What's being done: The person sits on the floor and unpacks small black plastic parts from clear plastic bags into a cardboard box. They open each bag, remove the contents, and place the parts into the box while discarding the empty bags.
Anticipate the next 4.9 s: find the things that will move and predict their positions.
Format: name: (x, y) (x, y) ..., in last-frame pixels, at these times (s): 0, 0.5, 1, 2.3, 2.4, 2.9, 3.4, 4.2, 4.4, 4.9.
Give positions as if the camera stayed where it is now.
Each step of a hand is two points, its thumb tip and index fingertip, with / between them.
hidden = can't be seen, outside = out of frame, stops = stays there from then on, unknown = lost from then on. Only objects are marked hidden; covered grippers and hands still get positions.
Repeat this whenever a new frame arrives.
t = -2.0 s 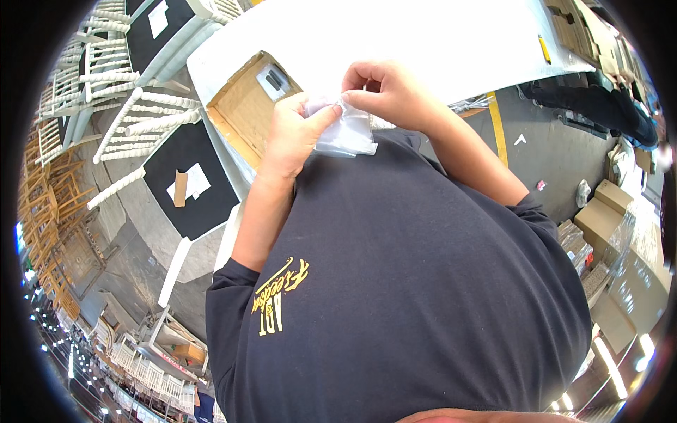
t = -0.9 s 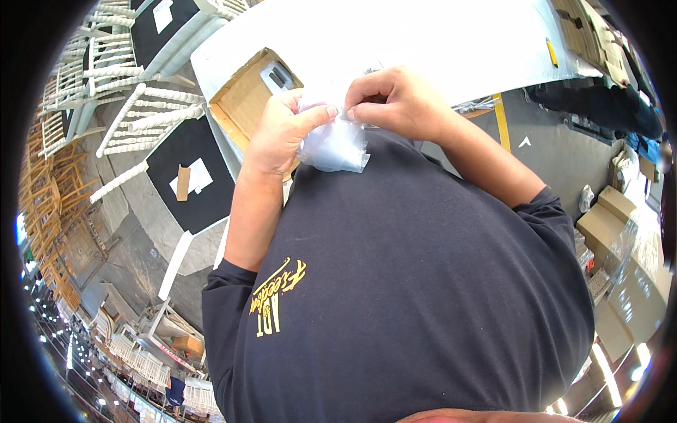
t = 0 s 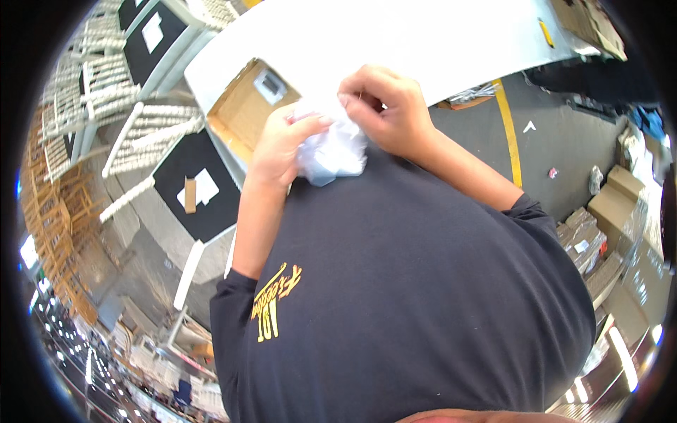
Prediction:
shallow cardboard box: (252, 112) (252, 112) (252, 112) (252, 112) (252, 112) (270, 118) (269, 107) (272, 114) (277, 111) (311, 96)
stack of clear plastic bags: (331, 144) (295, 117) (294, 116) (304, 126) (301, 129) stops
left hand: (326, 117)/(332, 110) (275, 111)/(278, 98) (268, 111)/(265, 96) (296, 126)/(283, 115) (295, 130)/(281, 118) (265, 131)/(260, 124) (317, 133)/(317, 126) (244, 141)/(236, 144) (258, 141)/(260, 143) (292, 128)/(295, 127)
right hand: (349, 98)/(346, 95) (457, 131)/(455, 134) (472, 108)/(467, 115) (415, 106)/(416, 111) (410, 99)/(411, 103) (314, 116)/(322, 99) (313, 113)/(313, 102) (327, 121)/(337, 113) (326, 119)/(331, 112) (383, 102)/(392, 92)

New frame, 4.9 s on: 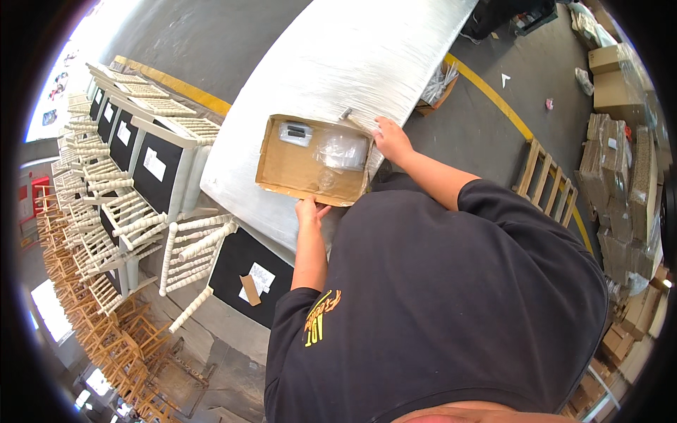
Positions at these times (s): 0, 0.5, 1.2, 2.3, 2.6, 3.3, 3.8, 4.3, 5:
shallow cardboard box: (314, 160) (309, 169) (314, 160) (443, 188) (427, 169) (423, 161) stops
zip bag with long black parts: (295, 133) (295, 133) (295, 133) (295, 133) (295, 133) (295, 133) (408, 143) (415, 144) (415, 144)
small clear plastic bag: hidden hidden hidden hidden hidden hidden hidden (429, 153) (439, 171)
left hand: (312, 192)/(314, 191) (314, 199)/(316, 201) (269, 178)/(255, 176) (413, 198)/(407, 197) (399, 172)/(397, 174) (417, 142)/(414, 147) (410, 151)/(407, 144) (420, 146)/(419, 150) (421, 166)/(417, 165)
right hand: (370, 133)/(373, 122) (372, 144)/(376, 137) (365, 162)/(376, 164) (473, 203)/(472, 205) (451, 183)/(449, 183) (441, 164)/(440, 163) (438, 163)/(437, 159) (432, 159)/(430, 161) (441, 170)/(440, 172)

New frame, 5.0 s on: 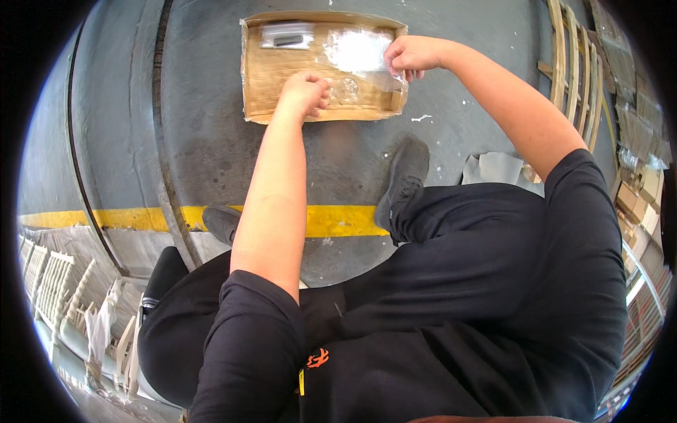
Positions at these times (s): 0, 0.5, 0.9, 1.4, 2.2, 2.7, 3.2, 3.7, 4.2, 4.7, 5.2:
stack of clear plastic bags: (358, 51) (358, 51) (358, 51) (369, 39) (358, 44) stops
small round clear plastic piece: (345, 91) (290, 75) (290, 66) stops
small clear plastic bag: (389, 74) (397, 78) (412, 80) (407, 87) (380, 94) (373, 89) (376, 94) (376, 102) (327, 120) (349, 108) (371, 125)
small clear plastic bag: hidden hidden hidden hidden hidden hidden hidden hidden hidden (365, 44) (378, 90)
left hand: (331, 83)/(324, 84) (303, 74)/(296, 73) (324, 70)/(321, 70) (348, 57)/(353, 53) (368, 100)/(373, 102) (361, 93)/(368, 95) (353, 93)/(361, 97) (352, 91)/(365, 91) (323, 81)/(330, 91) (348, 72)/(347, 74) (363, 82)/(367, 83)
right hand: (394, 70)/(392, 76) (403, 75)/(400, 77) (409, 77)/(404, 78) (419, 89)/(416, 95) (395, 97)/(396, 102) (389, 106)/(392, 113) (387, 106)/(391, 117) (391, 108)/(397, 120) (365, 64)/(371, 58) (376, 53)/(376, 53) (382, 73)/(381, 82)

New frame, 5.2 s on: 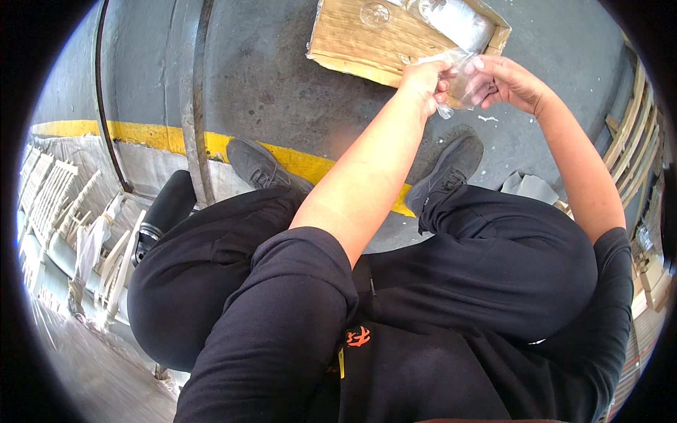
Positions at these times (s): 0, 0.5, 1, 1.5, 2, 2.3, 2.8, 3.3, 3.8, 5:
small clear plastic bag: (442, 107) (437, 104) (431, 105) (448, 118) (446, 122) (429, 116) (428, 119) (433, 116) (424, 107) (424, 79)
small clear plastic bag: (463, 76) (459, 74) (456, 74) (459, 83) (455, 83) (445, 72) (447, 76) (447, 74) (438, 79) (420, 67)
left hand: (450, 62)/(453, 64) (439, 64)/(439, 67) (431, 64)/(434, 66) (445, 72)/(447, 77) (441, 80)/(442, 81) (436, 67)/(434, 72) (439, 69)/(435, 74) (440, 69)/(441, 73) (430, 67)/(427, 60) (416, 29)/(414, 32)
right hand: (478, 63)/(470, 70) (476, 80)/(480, 95) (472, 86)/(471, 95) (479, 88)/(477, 101) (475, 77)/(475, 97) (469, 81)/(471, 95) (465, 80)/(466, 94) (464, 84)/(466, 97) (467, 70)/(472, 78) (469, 37)/(471, 32)

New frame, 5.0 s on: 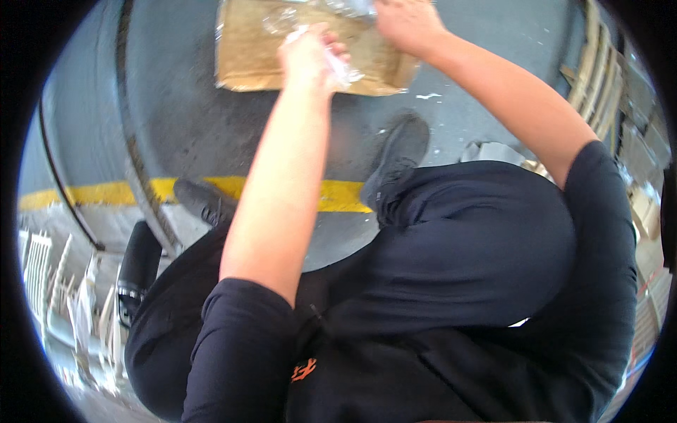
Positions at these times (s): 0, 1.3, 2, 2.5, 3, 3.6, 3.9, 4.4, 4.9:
small clear plastic bag: (342, 74) (361, 82) (360, 100) (349, 105) (346, 107) stops
small clear plastic bag: (334, 63) (353, 74) (355, 94) (344, 99) (343, 99) (338, 105) stops
small clear plastic bag: hidden (370, 15) (361, 53) (359, 64) (359, 65) (360, 75) (359, 68) (357, 67) (355, 79)
left hand: (321, 24)/(321, 28) (343, 29)/(353, 33) (355, 47)/(353, 49) (334, 54)/(336, 59) (338, 56)/(335, 58) (330, 73)/(330, 71) (334, 61)/(333, 65) (339, 69)/(339, 68) (341, 61)/(339, 62)
right hand: (383, 16)/(385, 10) (390, 11)/(388, 13) (373, 61)/(369, 68) (383, 70)/(382, 83) (385, 76)/(385, 98) (388, 79)/(389, 90) (387, 76)/(389, 88) (387, 74)/(389, 90) (389, 74)/(398, 89)

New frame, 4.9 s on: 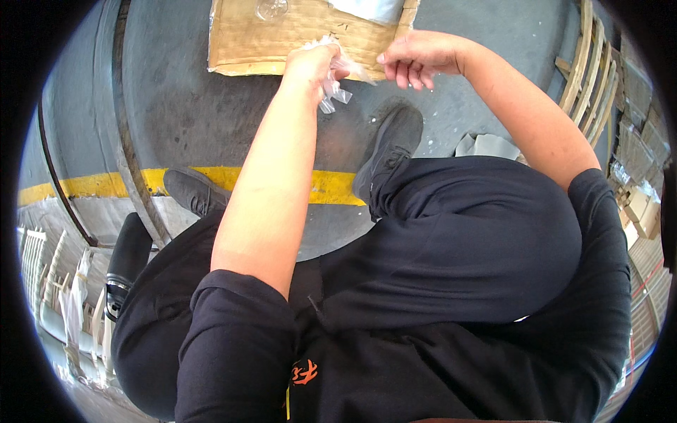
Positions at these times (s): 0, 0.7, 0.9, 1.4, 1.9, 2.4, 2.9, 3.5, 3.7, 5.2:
small clear plastic bag: (334, 95) (329, 79) (330, 73) (336, 76) (327, 79) (330, 82) (329, 82) (329, 80) (326, 83) (298, 104)
small clear plastic bag: (330, 87) (326, 71) (327, 65) (332, 66) (322, 71) (326, 73) (325, 73) (325, 72) (323, 74) (295, 96)
small clear plastic bag: (349, 66) (335, 66) (336, 58) (337, 59) (326, 65) (328, 66) (326, 66) (328, 65) (327, 68) (305, 93)
small clear plastic bag: hidden (360, 1) (361, 1) (379, 32) (348, 42) (351, 44) (350, 43) (347, 39) (346, 41) (332, 82)
left hand: (336, 48)/(334, 49) (324, 36)/(323, 31) (334, 16)/(327, 19) (349, 11)/(360, 20) (324, 25)/(324, 25) (327, 31)/(328, 27) (325, 29)/(327, 26) (324, 32)/(326, 28) (323, 36)/(328, 36) (324, 53)/(325, 53)
right hand: (383, 59)/(393, 75) (393, 22)/(398, 23) (396, 16)/(398, 15) (386, 13)/(373, 13) (370, 49)/(367, 53) (364, 53)/(361, 57) (366, 51)/(366, 59) (372, 45)/(367, 57) (372, 44)/(366, 61) (364, 22)/(352, 14)

